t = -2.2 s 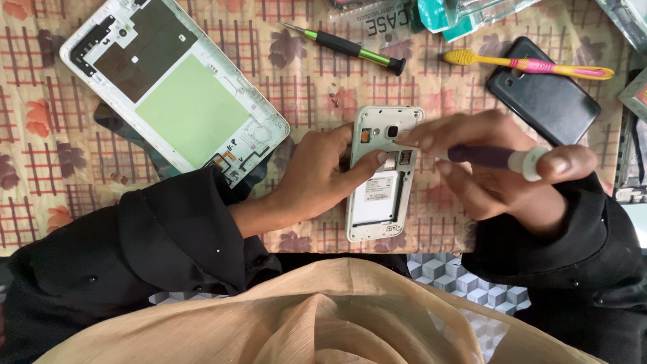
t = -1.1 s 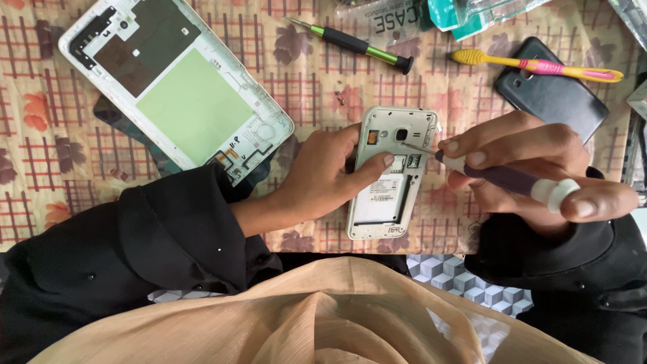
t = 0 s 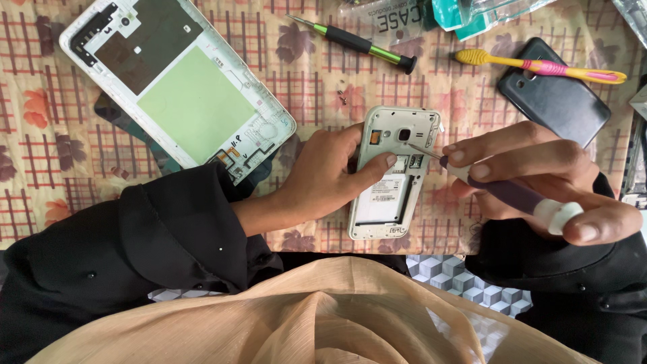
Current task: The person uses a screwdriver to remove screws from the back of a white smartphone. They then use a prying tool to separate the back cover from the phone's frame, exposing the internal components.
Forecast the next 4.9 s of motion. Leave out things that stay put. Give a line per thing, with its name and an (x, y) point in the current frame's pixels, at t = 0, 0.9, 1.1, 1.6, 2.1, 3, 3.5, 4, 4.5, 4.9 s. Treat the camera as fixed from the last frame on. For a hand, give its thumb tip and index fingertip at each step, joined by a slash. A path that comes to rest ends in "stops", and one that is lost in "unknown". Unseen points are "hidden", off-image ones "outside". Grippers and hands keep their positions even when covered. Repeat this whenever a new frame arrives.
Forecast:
purple screwdriver with white cap: (497, 188) (506, 195) (521, 185) (446, 151) (418, 170) (420, 143) (414, 153) (416, 154) (377, 84) (372, 65)
left hand: (391, 163)/(376, 158) (390, 163)/(377, 161) (388, 162)/(373, 161) (386, 158)/(367, 156) (384, 158)/(364, 156) (383, 157)/(366, 150) (388, 158)/(361, 155) (386, 157)/(374, 144) (392, 168)/(380, 155) (396, 165)/(377, 158)
right hand: (525, 230)/(561, 216) (496, 220)/(562, 204) (446, 169)/(477, 157) (402, 142)/(435, 112) (395, 141)/(420, 123) (399, 144)/(435, 77) (394, 148)/(437, 87) (391, 144)/(445, 94) (359, 97)/(359, 41) (356, 89)/(361, 61)

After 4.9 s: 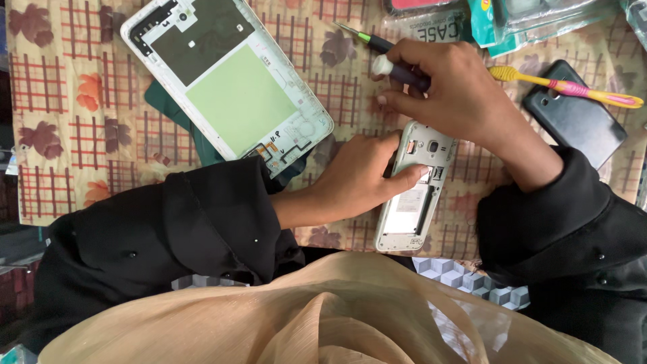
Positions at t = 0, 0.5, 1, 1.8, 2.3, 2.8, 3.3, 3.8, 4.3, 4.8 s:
purple screwdriver with white cap: (406, 76) (463, 100) (489, 131) (482, 146) (477, 161) (494, 153) (502, 145) (501, 142) (493, 141) (474, 152)
white smartphone frame: (416, 189) (420, 184) (432, 180) (432, 189) (434, 196) (450, 202) (460, 202) (464, 201) (445, 200) (424, 209)
black phone display with copper backing: hidden hidden hidden hidden hidden (428, 204) (429, 203) (429, 202) (423, 205) (398, 214)
left hand: (423, 172)/(403, 165) (422, 171)/(420, 150) (393, 157)/(417, 157) (421, 185)/(436, 113) (429, 190)/(447, 120) (430, 191)/(449, 124) (435, 189)/(439, 125) (436, 187)/(437, 128) (429, 181)/(434, 138) (414, 169)/(419, 161)
right hand: (389, 97)/(396, 71) (438, 136)/(450, 95) (444, 169)/(449, 115) (441, 175)/(443, 118) (439, 174)/(440, 140) (459, 161)/(464, 144) (472, 152)/(481, 137) (479, 146)/(482, 135) (464, 142)/(463, 132) (475, 154)/(443, 140)

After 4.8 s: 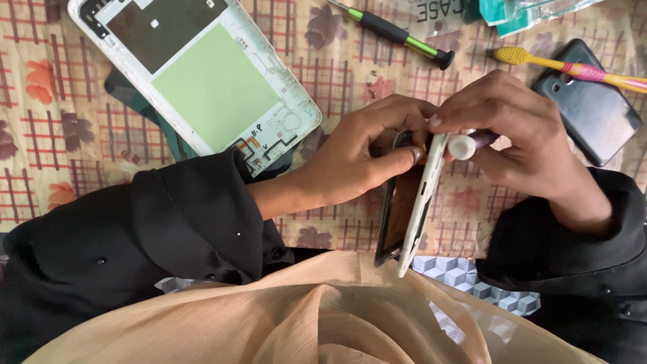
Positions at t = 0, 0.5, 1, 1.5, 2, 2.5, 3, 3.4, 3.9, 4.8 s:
purple screwdriver with white cap: (480, 140) (470, 147) (547, 137) (518, 190) (504, 208) (498, 221) (501, 230) (502, 227) (492, 163) (549, 155)
white smartphone frame: (425, 200) (418, 203) (423, 187) (428, 179) (423, 181) (419, 188) (418, 186) (418, 194) (424, 196) (461, 198)
black phone display with copper backing: (397, 205) (387, 206) (391, 189) (392, 179) (386, 176) (386, 180) (386, 188) (387, 194) (389, 196) (414, 189)
left hand: (415, 157)/(421, 149) (403, 164)/(425, 139) (419, 149)/(436, 129) (404, 149)/(414, 141) (402, 150)/(409, 145) (408, 155)/(415, 149) (408, 150)/(418, 135) (415, 158)/(420, 147) (426, 171)/(425, 153) (416, 155)/(414, 154)
right hand: (480, 141)/(447, 126) (474, 148)/(431, 131) (489, 137)/(469, 120) (482, 187)/(463, 171) (469, 185)/(460, 188) (447, 197)/(439, 187) (461, 200)/(456, 194) (450, 210)/(447, 193) (438, 189)/(461, 150) (505, 173)/(529, 152)

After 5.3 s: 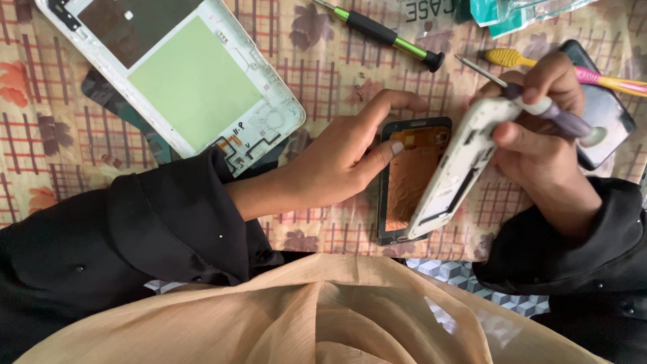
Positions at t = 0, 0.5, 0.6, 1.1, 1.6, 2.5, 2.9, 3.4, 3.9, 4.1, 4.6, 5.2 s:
purple screwdriver with white cap: (541, 106) (529, 115) (527, 118) (561, 135) (508, 140) (532, 147) (519, 160) (515, 160) (521, 156) (531, 142) (538, 189) (523, 168)
white smartphone frame: (460, 167) (453, 171) (450, 171) (426, 127) (429, 138) (428, 163) (414, 196) (398, 196) (392, 202) (404, 208) (395, 197) (393, 198)
black phone display with copper backing: (410, 181) (405, 187) (414, 167) stops
left hand: (402, 149)/(419, 105) (425, 179)/(434, 131) (417, 205)/(423, 165) (404, 136)/(406, 128) (401, 156)/(391, 122) (407, 168)/(425, 119) (401, 214)/(432, 125) (404, 205)/(427, 126) (404, 211)/(433, 179) (414, 227)/(446, 190) (407, 210)/(446, 128) (410, 205)/(448, 132)
right hand: (503, 127)/(528, 100) (501, 145)/(526, 112) (489, 146)/(520, 112) (545, 110)/(521, 97) (437, 159)/(489, 133) (473, 177)/(525, 149) (431, 193)/(498, 155) (439, 164)/(490, 150) (458, 164)/(494, 158) (469, 144)/(507, 139) (439, 185)/(485, 193) (456, 196)/(507, 161)

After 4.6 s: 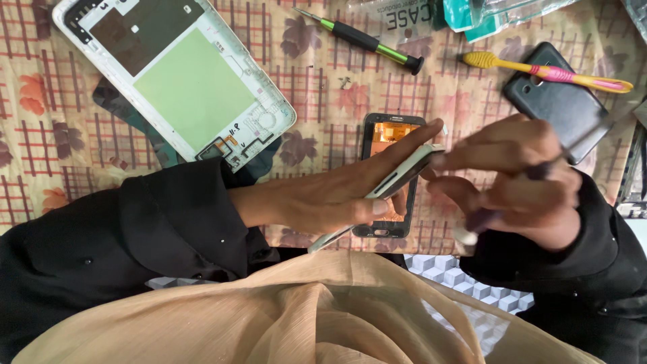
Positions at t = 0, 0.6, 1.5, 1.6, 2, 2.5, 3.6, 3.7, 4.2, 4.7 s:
purple screwdriver with white cap: (521, 184) (507, 164) (590, 124) (562, 135) (471, 178) (432, 214) (507, 133) (507, 128) (492, 106) (474, 114)
white smartphone frame: (382, 194) (381, 196) (374, 177) (373, 167) (382, 153) (377, 142) (384, 169) (392, 170) (413, 150) (407, 183)
left hand: (390, 206)/(433, 127) (392, 200)/(434, 131) (352, 183)/(410, 104) (364, 168)/(407, 91) (375, 147)/(395, 86) (351, 150)/(379, 57) (352, 199)/(399, 96) (364, 199)/(409, 104) (402, 157)/(408, 69) (393, 153)/(417, 89)
right hand: (426, 183)/(469, 189) (443, 193)/(491, 157) (588, 107)/(568, 80) (547, 118)/(541, 96) (423, 202)/(441, 172) (385, 238)/(391, 216) (492, 128)/(479, 112) (498, 129)/(481, 115) (433, 128)/(484, 91) (425, 156)/(466, 115)

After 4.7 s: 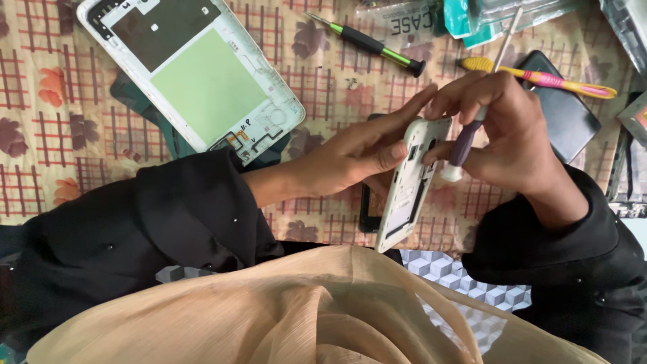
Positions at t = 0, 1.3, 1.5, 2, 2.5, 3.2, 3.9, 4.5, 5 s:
purple screwdriver with white cap: (477, 116) (463, 251) (448, 237) (429, 233) (474, 237) (482, 250) (535, 216) (478, 260) (414, 238)
white smartphone frame: (412, 182) (415, 164) (402, 153) (407, 160) (419, 150) (431, 151) (438, 158) (419, 161) (403, 149)
left hand: (400, 152)/(421, 92) (403, 145)/(411, 90) (414, 173)/(401, 74) (410, 176)/(425, 78) (418, 166)/(411, 66) (416, 137)/(404, 98) (403, 130)/(422, 108) (407, 147)/(411, 81) (376, 95)/(418, 74)
right hand: (429, 157)/(470, 117) (397, 240)/(447, 242) (395, 238)/(432, 235) (382, 245)/(415, 238) (433, 225)/(471, 230) (475, 213)/(494, 232) (510, 195)/(529, 206) (457, 225)/(480, 241) (389, 222)/(407, 222)

